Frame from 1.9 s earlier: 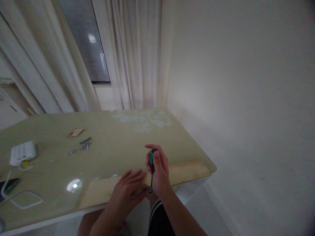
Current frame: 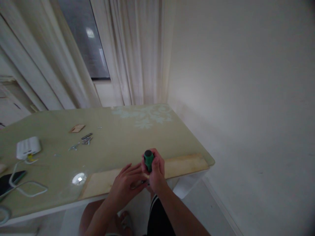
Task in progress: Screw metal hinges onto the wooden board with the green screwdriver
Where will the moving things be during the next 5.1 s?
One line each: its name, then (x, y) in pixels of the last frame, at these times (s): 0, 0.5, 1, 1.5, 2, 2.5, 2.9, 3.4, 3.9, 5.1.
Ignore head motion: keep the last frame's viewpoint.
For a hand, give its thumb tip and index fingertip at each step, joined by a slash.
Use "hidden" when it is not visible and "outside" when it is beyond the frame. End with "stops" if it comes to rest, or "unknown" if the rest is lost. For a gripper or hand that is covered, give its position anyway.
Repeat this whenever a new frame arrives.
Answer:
green screwdriver: (149, 163) (153, 160) (152, 158) (153, 157) (153, 159) (150, 159) (150, 156) (150, 155) (153, 151) (153, 152)
left hand: (144, 184)/(148, 178) (144, 184)/(147, 179) (144, 184)/(148, 179) (144, 184)/(147, 179) (144, 184)/(147, 180) (144, 184)/(148, 180) (144, 184)/(148, 180) (152, 181)/(153, 181) (152, 179)/(153, 179) (150, 179)/(152, 178)
right hand: (156, 159)/(145, 157) (158, 157)/(149, 152) (152, 161)/(148, 151) (153, 155)/(152, 151) (160, 149)/(148, 153) (155, 154)/(145, 153) (154, 152)/(145, 153) (153, 153)/(147, 151) (154, 153)/(150, 151) (153, 156)/(149, 151)

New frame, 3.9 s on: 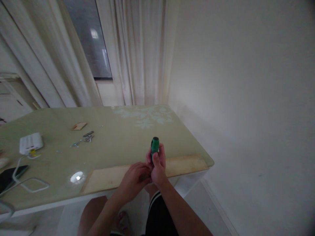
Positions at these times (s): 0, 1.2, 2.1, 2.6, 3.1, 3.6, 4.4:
long wooden board: (146, 173) (147, 172) (149, 173) (150, 172) (150, 171) (151, 171) (153, 171)
right hand: (155, 152)/(151, 149) (155, 154)/(150, 150) (158, 155)/(150, 150) (156, 156)/(152, 149) (158, 155)/(147, 155) (159, 157)/(150, 153) (155, 158)/(152, 152)

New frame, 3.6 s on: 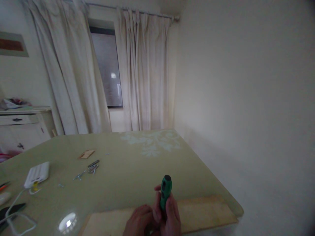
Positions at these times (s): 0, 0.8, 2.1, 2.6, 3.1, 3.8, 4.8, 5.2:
green screwdriver: (165, 193) (162, 192) (162, 190) (162, 193) (160, 154) (163, 150) (164, 151) (160, 152)
long wooden board: (159, 220) (161, 219) (153, 222) (154, 220) (155, 183) (155, 172) stops
metal hinge: hidden hidden (153, 234) (154, 232) (151, 187) (154, 177) stops
left hand: (156, 232)/(158, 228) (155, 232)/(160, 226) outside/(161, 226) (150, 234)/(154, 214) (153, 192)/(152, 178) (157, 179)/(155, 166) (156, 178)/(155, 177) (157, 177)/(156, 177)
right hand: (168, 198)/(158, 191) (163, 200)/(159, 190) (167, 187)/(157, 189) (168, 184)/(153, 184) (162, 151)/(159, 151) (164, 148)/(163, 148) (162, 151)/(161, 149) (159, 151)/(156, 148)

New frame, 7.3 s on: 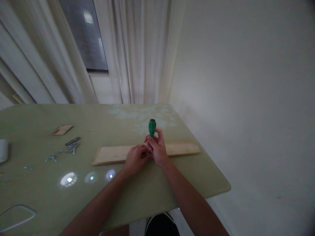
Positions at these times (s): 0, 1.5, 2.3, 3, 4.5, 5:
left hand: (149, 154)/(149, 155) (151, 153)/(148, 156) (150, 152)/(148, 156) (149, 154)/(150, 154) (91, 142)/(90, 142) (107, 134)/(107, 134)
right hand: (148, 136)/(152, 132) (155, 132)/(155, 131) (154, 135)/(150, 132) (152, 135)/(152, 135) (153, 133)/(148, 130) (149, 136)/(143, 132)

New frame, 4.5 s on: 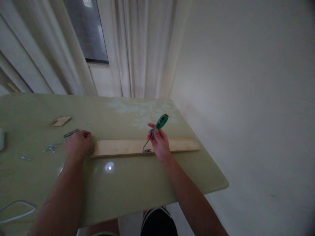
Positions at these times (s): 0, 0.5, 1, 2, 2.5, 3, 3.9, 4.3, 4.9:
green screwdriver: (159, 125) (154, 126) (150, 129) (151, 128) (153, 131) (149, 130) (146, 128) (149, 127) (150, 127)
left hand: (91, 135)/(89, 136) (108, 129)/(107, 128) (146, 150)/(146, 151) (147, 149)/(145, 152) (148, 149)/(144, 152) (148, 149)/(141, 151) (147, 150)/(142, 152) (147, 150)/(142, 152) (148, 153)/(144, 152)
right hand: (155, 129)/(150, 125) (151, 132)/(145, 127) (147, 135)/(145, 135) (149, 133)/(149, 130) (146, 136)/(149, 131) (142, 138)/(143, 133) (146, 135)/(144, 130) (145, 135)/(146, 130) (147, 134)/(145, 131)

